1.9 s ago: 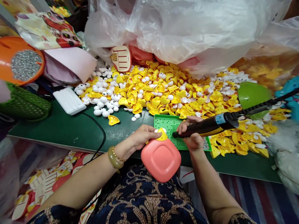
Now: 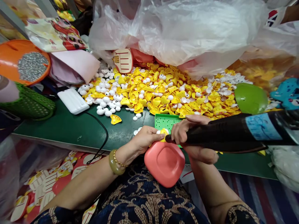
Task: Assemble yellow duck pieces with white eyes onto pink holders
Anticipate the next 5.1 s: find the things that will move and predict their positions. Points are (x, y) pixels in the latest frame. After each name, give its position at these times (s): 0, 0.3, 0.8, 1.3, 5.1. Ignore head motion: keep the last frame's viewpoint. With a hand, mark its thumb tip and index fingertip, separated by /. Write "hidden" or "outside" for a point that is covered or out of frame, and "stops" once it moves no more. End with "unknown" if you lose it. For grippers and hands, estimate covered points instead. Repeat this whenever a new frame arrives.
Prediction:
black electric screwdriver: hidden (223, 125) (205, 123) (231, 122) (195, 80)
left hand: (169, 136)/(164, 141) (165, 138)/(163, 140) (164, 138)/(161, 140) (165, 139)/(163, 140) (43, 178)/(44, 170)

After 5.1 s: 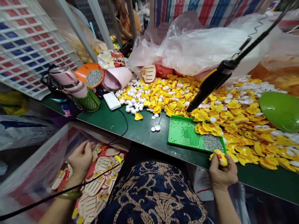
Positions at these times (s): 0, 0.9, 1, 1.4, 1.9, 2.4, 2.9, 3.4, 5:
pink holder with cream face: (149, 73) (153, 97) (154, 100) (157, 115) (162, 133) (161, 132) (156, 129) (159, 133) (128, 124)
yellow duck face piece: (220, 158) (216, 142) (219, 140) (179, 117) (179, 117) (179, 117) (175, 120) (167, 115) (131, 103)
right hand: (212, 156)/(228, 155) (212, 152)/(223, 154) (210, 149)/(219, 149) (177, 132)/(177, 125) (172, 138)/(166, 132) (156, 140)/(149, 142) (175, 127)/(173, 122) (172, 121)/(167, 125) (162, 113)/(160, 113)

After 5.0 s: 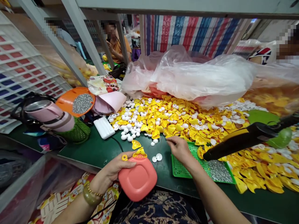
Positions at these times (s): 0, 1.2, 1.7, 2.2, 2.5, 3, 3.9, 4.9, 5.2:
pink holder with cream face: (137, 178) (162, 171) (164, 181) (161, 179) (161, 181) (162, 182) (166, 183) (166, 187) (162, 196)
yellow duck face piece: (140, 152) (165, 148) (167, 157) (162, 156) (161, 158) (160, 158) (163, 158) hidden hidden
yellow duck back piece: hidden (181, 159) (183, 154) (178, 154) (178, 156) (176, 149) (182, 153) (170, 162) (167, 167)
left hand: (137, 165)/(144, 156) (161, 157)/(163, 151) (163, 165)/(166, 158) (159, 164)/(162, 157) (159, 166)/(161, 160) (160, 166)/(164, 159) (166, 167)/(168, 161) (171, 169)/(175, 166) (167, 172)/(172, 174)
right hand: (167, 143)/(164, 142) (192, 157)/(190, 158) (185, 155)/(182, 154) (187, 162)/(183, 146) (183, 160)/(174, 151) (177, 150)/(176, 145) (183, 155)/(181, 150) (174, 168)/(172, 155) (166, 169)/(166, 169)

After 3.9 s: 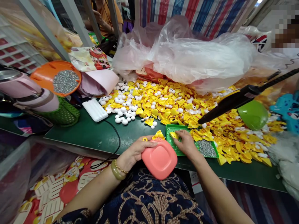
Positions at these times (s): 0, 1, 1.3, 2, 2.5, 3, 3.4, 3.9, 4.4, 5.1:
pink holder with cream face: (159, 159) (159, 162) (156, 169) (157, 165) (130, 163) (134, 157) (153, 151) (153, 148) (150, 149) (150, 150)
yellow duck back piece: (174, 135) (164, 141) (161, 145) (161, 144) (128, 144) (133, 139) (152, 144) (168, 157) (170, 162) (169, 165)
white eye pair piece: hidden hidden hidden hidden hidden (155, 97) (164, 129) (170, 150) (171, 156) (169, 160)
left hand: (159, 145)/(161, 141) (165, 146)/(168, 144) (161, 149)/(165, 150) (162, 148)/(163, 154) (132, 149)/(134, 149) (136, 144)/(138, 143) (153, 151)/(156, 143) (162, 156)/(170, 141) (162, 159)/(170, 147) (161, 162)/(174, 148)
right hand: (174, 136)/(173, 132) (166, 146)/(166, 135) (160, 147)/(159, 146) (163, 146)/(159, 148) (135, 119)/(131, 119) (155, 96)/(155, 96) (167, 127)/(158, 126) (173, 147)/(165, 148) (173, 155)/(165, 151) (172, 159)/(167, 157)

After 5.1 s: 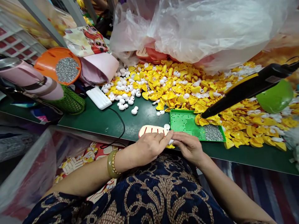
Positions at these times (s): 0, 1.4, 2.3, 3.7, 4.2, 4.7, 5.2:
pink holder with cream face: (152, 133) (140, 136) (158, 135) (148, 141) (144, 141) (144, 143) (146, 145)
yellow duck back piece: (170, 146) (137, 122) (156, 117) (147, 118) (144, 118) (144, 120) (146, 122)
white eye pair piece: (171, 142) (137, 116) (157, 113) (149, 114) (147, 114) (146, 116) (149, 118)
green perforated screw tray: (196, 126) (196, 126) (168, 118) stops
yellow duck shell piece: hidden hidden (175, 114) (166, 111) (168, 109) hidden hidden
left hand: (163, 144)/(176, 130) (139, 127)/(139, 115) (156, 122)/(158, 116) (142, 121)/(146, 119) (142, 121)/(145, 118) (142, 122)/(145, 119) (142, 124)/(146, 122)
right hand: (174, 141)/(168, 139) (157, 102)/(155, 102) (193, 115)/(193, 112) (165, 115)/(166, 115) (170, 115)/(170, 116) (180, 97)/(176, 96) (182, 112)/(179, 111)

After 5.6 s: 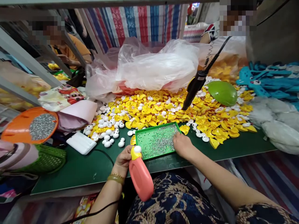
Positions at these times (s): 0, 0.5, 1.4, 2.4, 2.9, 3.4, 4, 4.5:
black electric screwdriver: (195, 88) (195, 88) (195, 88) (195, 88) (195, 88) (195, 88) (195, 88) (186, 96)
pink holder with cream face: (141, 179) (141, 177) (140, 175) (139, 173) (131, 174) (140, 178) (139, 165) (157, 165)
yellow duck back piece: (135, 154) (136, 154) (133, 152) (133, 152) (123, 147) (130, 147) (131, 144) (148, 146)
white eye pair piece: (137, 149) (137, 149) (134, 147) (134, 148) (125, 141) (132, 140) (132, 140) (149, 141)
left hand: (131, 157)/(137, 153) (131, 156)/(139, 151) (131, 156)/(132, 153) (131, 156)/(130, 152) (122, 153)/(121, 147) (126, 152)/(127, 145) (129, 150)/(128, 149) (151, 149)/(151, 147)
right hand: (178, 139)/(175, 139) (161, 143)/(165, 137) (166, 147)/(165, 149) (159, 145)/(156, 145) (179, 137)/(177, 142) (183, 137)/(181, 143) (185, 139)/(184, 143) (173, 101)/(176, 100)

